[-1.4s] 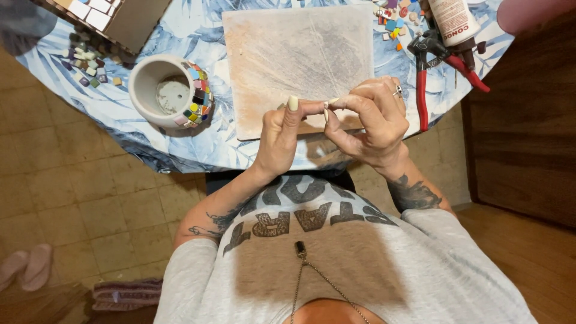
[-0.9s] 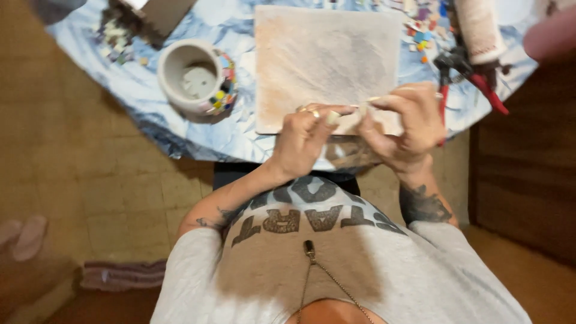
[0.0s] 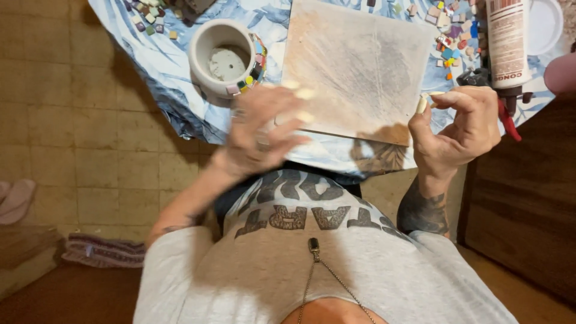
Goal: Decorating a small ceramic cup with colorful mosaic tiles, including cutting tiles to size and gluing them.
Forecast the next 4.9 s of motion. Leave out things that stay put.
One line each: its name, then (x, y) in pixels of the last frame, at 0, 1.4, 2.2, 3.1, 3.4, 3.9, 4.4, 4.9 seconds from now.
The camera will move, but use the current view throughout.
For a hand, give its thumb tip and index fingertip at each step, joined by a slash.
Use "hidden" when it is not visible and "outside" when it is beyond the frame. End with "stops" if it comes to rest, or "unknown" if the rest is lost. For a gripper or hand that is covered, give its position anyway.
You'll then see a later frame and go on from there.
white ceramic cup with mosaic tiles: (227, 59) (321, 32) (317, 25) (319, 27) stops
small dark red tile: (428, 97) (344, 9) (337, 7) (339, 8) (340, 5) (343, 8) (343, 18) (342, 17)
left hand: (309, 139)/(304, 117) outside outside outside outside outside stops
right hand: (429, 99)/(439, 99) (357, 14)/(369, 8) (341, 7)/outside (345, 16)/(344, 10) (345, 11)/(340, 5) (348, 15)/(342, 7) (350, 19)/(352, 8) (347, 15)/(349, 7)

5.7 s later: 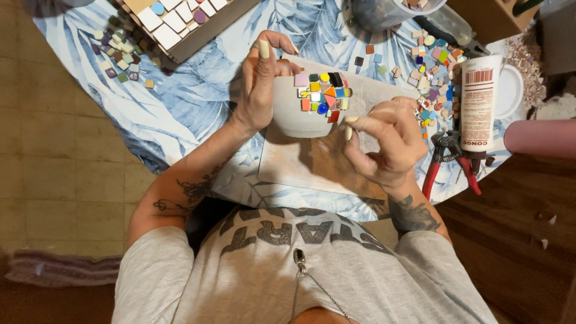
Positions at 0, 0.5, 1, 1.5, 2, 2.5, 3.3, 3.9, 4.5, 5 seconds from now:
white ceramic cup with mosaic tiles: (308, 103) (310, 107) (312, 110) (320, 114) (320, 115) (318, 114) (317, 116) (317, 122) (321, 126) (320, 129)
small dark red tile: (334, 116) (337, 119) (333, 124) (339, 132) (341, 131) (341, 130) (340, 130) (333, 138) (345, 141) (343, 140)
left hand: (266, 50)/(292, 53) (269, 55)/(295, 55) (265, 54)/(296, 57) (273, 56)/(305, 62) (275, 59)/(306, 64) (277, 59)/(304, 62) (275, 59)/(305, 65) (269, 62)/(304, 68) (285, 72)/(311, 76) (285, 72)/(309, 78)
right hand: (354, 126)/(350, 117) (348, 126)/(333, 124) (332, 134)/(350, 124) (324, 162)/(337, 147) (323, 160)/(335, 138) (325, 163)/(336, 139) (330, 164)/(348, 140) (346, 151)/(375, 139) (353, 154)/(345, 150) (351, 148)/(340, 144)

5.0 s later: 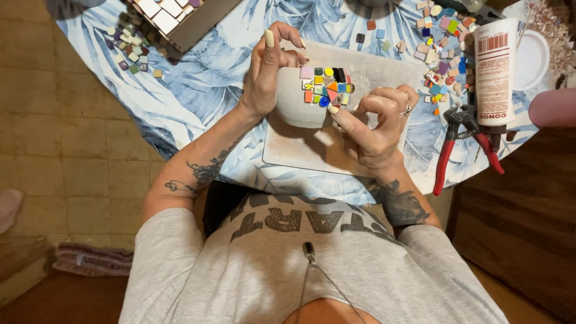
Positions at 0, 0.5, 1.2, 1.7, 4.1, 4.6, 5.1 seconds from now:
white ceramic cup with mosaic tiles: (311, 95) (311, 97) (311, 97) (314, 87) (320, 81) (318, 78) (317, 77)
left hand: (270, 36)/(299, 47) (268, 38)/(298, 47) (264, 41)/(298, 47) (267, 35)/(296, 36) (264, 31)/(280, 62) (266, 27)/(288, 62) (264, 22)/(297, 30)
right hand: (345, 113)/(332, 109) (347, 125)/(332, 109) (403, 116)/(386, 109) (345, 130)/(349, 135) unknown

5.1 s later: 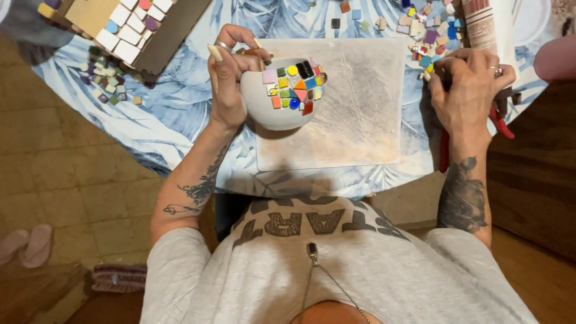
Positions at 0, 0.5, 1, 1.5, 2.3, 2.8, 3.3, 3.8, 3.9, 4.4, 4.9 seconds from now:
white ceramic cup with mosaic tiles: (282, 94) (276, 94) (281, 95) (284, 93) (282, 91) (278, 88) (186, 115) (181, 122) stops
yellow and orange tile: (429, 68) (432, 74) (406, 104) (297, 118) hidden hidden hidden hidden hidden hidden hidden
white tile with blue and red pattern: hidden hidden hidden hidden hidden hidden (361, 81) (323, 122) (314, 137) (299, 154) hidden
left hand: (215, 53)/(255, 47) (224, 53)/(254, 81) (226, 64)/(254, 70) (218, 69)/(250, 59) (217, 69)/(259, 83) (224, 85)/(254, 85) (182, 175)/(173, 137) (205, 184)/(182, 157) (243, 180)/(220, 160) (301, 164)/(300, 148) (328, 203)/(326, 162)
right hand: (434, 75)/(440, 68) (436, 83)/(448, 77) (405, 111)/(417, 105) (294, 125)/(308, 118) (426, 24)/(427, 15) unknown

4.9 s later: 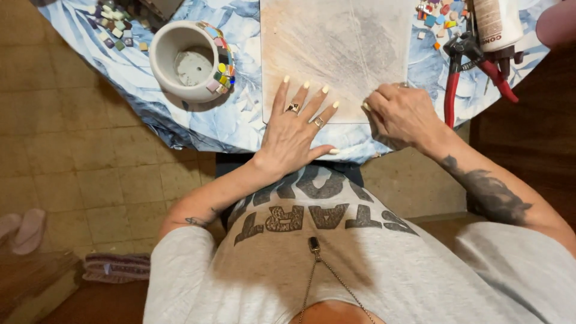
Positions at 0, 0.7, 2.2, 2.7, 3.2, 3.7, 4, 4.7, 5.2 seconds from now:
white tile with blue and red pattern: hidden hidden hidden (367, 105) (357, 113) (352, 107) hidden hidden hidden
left hand: (337, 149)/(335, 106) (336, 158)/(334, 105) (343, 154)/(338, 105) (360, 122)/(364, 93) (356, 117)/(363, 102) (350, 117)/(349, 109) (351, 135)/(351, 101) (343, 157)/(345, 102) (346, 160)/(346, 103)
right hand: (371, 108)/(379, 105) (363, 106)/(371, 105) (434, 89)/(439, 90) (373, 101)/(374, 120) (364, 104)/(365, 120) (359, 102)/(360, 116) (360, 109)/(367, 113) (336, 62)/(348, 74) (288, 24)/(299, 33)

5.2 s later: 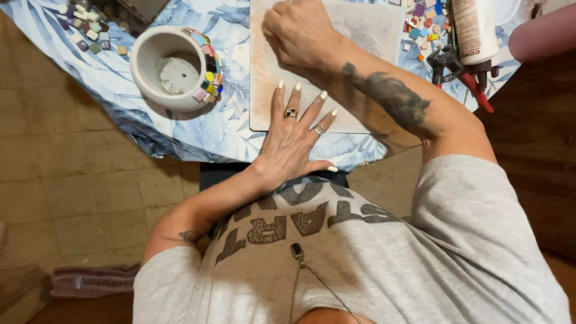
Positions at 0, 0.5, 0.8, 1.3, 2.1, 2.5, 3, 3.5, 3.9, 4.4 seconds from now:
left hand: (335, 169)/(336, 111) (342, 160)/(347, 105) (332, 166)/(322, 115) (329, 175)/(318, 115) (323, 176)/(315, 116) (324, 176)/(317, 114) (321, 175)/(315, 115) (323, 173)/(316, 114) stops
right hand: (277, 30)/(287, 40) (387, 107)/(396, 115) (357, 105)/(370, 116) (282, 46)/(295, 55) (298, 65)/(308, 74) (307, 72)/(315, 81) (354, 118)/(361, 117) (344, 107)/(350, 105) (374, 108)/(372, 120) (358, 113)/(359, 121)

